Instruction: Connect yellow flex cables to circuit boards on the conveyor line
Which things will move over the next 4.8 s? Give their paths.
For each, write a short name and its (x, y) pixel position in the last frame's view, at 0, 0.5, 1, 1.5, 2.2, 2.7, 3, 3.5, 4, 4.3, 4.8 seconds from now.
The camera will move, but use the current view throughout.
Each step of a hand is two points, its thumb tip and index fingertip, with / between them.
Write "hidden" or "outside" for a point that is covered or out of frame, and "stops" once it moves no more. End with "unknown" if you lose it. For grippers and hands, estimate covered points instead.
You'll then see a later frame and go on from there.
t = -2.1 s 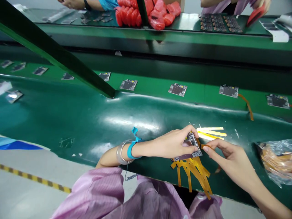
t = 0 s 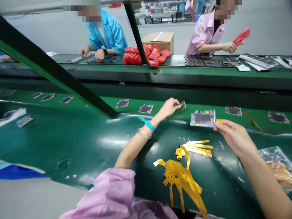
small dark circuit board: (203, 118) (188, 107) stops
small dark circuit board: (182, 105) (172, 141) (173, 144) (162, 130) (160, 141) (159, 141) (159, 140) (158, 139) (160, 140) (161, 140) (164, 146)
yellow flex cable: (220, 122) (195, 117) stops
yellow flex cable: hidden hidden hidden (180, 145) (180, 155) (179, 155) (178, 154) (179, 156) (183, 159) (184, 162) (190, 169)
left hand: (180, 107)/(179, 106) (177, 137)/(171, 139) (182, 140)/(176, 142) (175, 127)/(169, 128) (180, 153)/(172, 149) (181, 153)/(172, 149) (181, 152)/(172, 149) (181, 153)/(173, 150) (180, 155)/(170, 149) (181, 154)/(171, 149) (183, 158)/(171, 151)
right hand: (214, 121)/(212, 122) (182, 134)/(184, 133) (190, 140)/(190, 141) (182, 145)/(183, 148) (187, 155)/(190, 158) (186, 155)/(189, 158) (186, 154)/(190, 157) (185, 156)/(189, 160) (183, 156)/(186, 160) (183, 155)/(186, 158) (185, 159)/(187, 161)

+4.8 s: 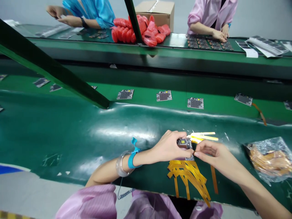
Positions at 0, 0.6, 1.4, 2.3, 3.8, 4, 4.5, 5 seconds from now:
small dark circuit board: (185, 148) (227, 156) outside (232, 105) stops
small dark circuit board: (195, 103) (195, 103) (204, 93) (177, 124) (181, 148) (181, 153) (182, 156) (179, 155)
yellow flex cable: (213, 173) (243, 170) outside (250, 115) stops
yellow flex cable: hidden hidden hidden (183, 148) (207, 169) (194, 149) (209, 169) (205, 167)
left hand: (192, 152)/(179, 145) (210, 126)/(203, 124) (206, 95)/(205, 90) (180, 124)/(181, 120) (193, 145)/(185, 141) (192, 151)/(189, 147) (191, 156)/(187, 153) (191, 155)/(187, 152)
right hand: (194, 153)/(196, 155) (210, 150)/(214, 156) (256, 125)/(251, 128) (184, 142)/(184, 147) (202, 146)/(204, 156) (196, 148)/(200, 160) (195, 155)/(198, 165) (195, 151)/(196, 164)

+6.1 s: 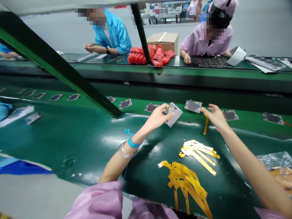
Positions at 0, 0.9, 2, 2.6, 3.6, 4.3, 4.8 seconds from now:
small dark circuit board: (193, 106) (234, 112) stops
small dark circuit board: (172, 114) (176, 136) (171, 150) (172, 152) (173, 153) (214, 146) (200, 114)
small dark circuit board: (151, 108) (151, 108) (151, 108) (151, 108) (151, 108) (151, 108) (174, 116)
yellow flex cable: (207, 122) (253, 125) stops
yellow flex cable: hidden hidden (196, 170) (198, 175) (196, 172) (234, 153) (214, 122)
left hand: (174, 114)/(171, 111) (182, 135)/(175, 133) (188, 158)/(180, 155) (186, 161)/(180, 158) (188, 162)/(180, 159) (194, 116)/(197, 106) (176, 115)/(174, 114)
right hand: (201, 109)/(204, 107) (196, 142)/(196, 143) (193, 157)/(196, 163) (190, 162)/(195, 168) (188, 161)/(192, 167) (221, 154)/(220, 153) (209, 111)/(212, 112)

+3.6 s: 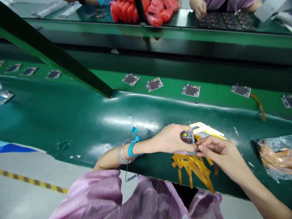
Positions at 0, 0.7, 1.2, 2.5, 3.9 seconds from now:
small dark circuit board: (188, 143) (268, 140) outside stops
small dark circuit board: (191, 91) (191, 91) (182, 94) (179, 118) (185, 142)
yellow flex cable: (216, 164) (268, 142) (236, 102) outside outside
yellow flex cable: hidden hidden hidden (191, 131) (213, 169)
left hand: (198, 148)/(188, 143) (202, 95)/(207, 82) (184, 93)/(180, 91) (192, 114)/(182, 114) (194, 145)/(191, 139)
right hand: (199, 147)/(202, 152) (237, 139)/(232, 137) (226, 88)/(228, 90) (188, 129)/(188, 129) (199, 146)/(206, 151)

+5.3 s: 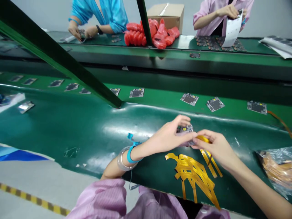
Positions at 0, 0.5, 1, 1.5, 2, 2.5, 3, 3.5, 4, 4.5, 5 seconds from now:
small dark circuit board: (186, 135) (256, 108) stops
small dark circuit board: (189, 99) (195, 100) (205, 101) (191, 163) (197, 148) (197, 146) (195, 145) (182, 133) (185, 140) (190, 147) (190, 148)
yellow flex cable: (203, 140) (273, 117) stops
yellow flex cable: hidden hidden hidden hidden hidden hidden hidden (200, 146) (210, 153) (212, 168) (211, 168)
left hand: (194, 133)/(190, 124) (175, 112)/(175, 102) (184, 120)/(187, 115) (199, 148)/(199, 136) (202, 151)/(200, 148) (201, 151)/(195, 152) (199, 149)/(192, 151) (196, 129)/(185, 132) (200, 140)/(189, 142) (196, 151)/(190, 151) (195, 153)/(187, 151)
right hand: (192, 138)/(192, 138) (195, 101)/(200, 94) (204, 107)/(210, 92) (200, 147)/(200, 135) (209, 148)/(210, 147) (209, 145)/(211, 147) (207, 143)/(207, 145) (197, 146)/(195, 144) (208, 143)/(211, 144) (206, 150)/(206, 152) (201, 154)/(202, 155)

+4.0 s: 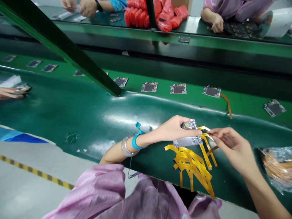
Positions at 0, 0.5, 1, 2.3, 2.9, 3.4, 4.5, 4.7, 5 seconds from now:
small dark circuit board: (188, 134) (192, 141) (192, 142) (194, 141) (200, 86) (201, 90) stops
small dark circuit board: (149, 87) (149, 87) (149, 87) (149, 87) (173, 78) (199, 126) (184, 124) (187, 127) (189, 129)
yellow flex cable: (213, 148) (215, 164) (214, 164) (215, 145) (219, 112) (217, 103) stops
left hand: (203, 134)/(191, 136) (198, 145)/(191, 144) (196, 146)/(187, 145) (202, 123)/(200, 122) (169, 85)/(166, 83) (196, 123)/(185, 119) (199, 118)/(188, 117) (200, 125)/(191, 123) (200, 126)/(192, 125)
right hand: (210, 138)/(213, 139) (208, 144)/(208, 146) (203, 148)/(203, 149) (202, 143)/(202, 138) (210, 88)/(209, 89) (201, 117)/(203, 117) (194, 135)/(196, 136) (197, 134)/(199, 136) (201, 134)/(201, 135)

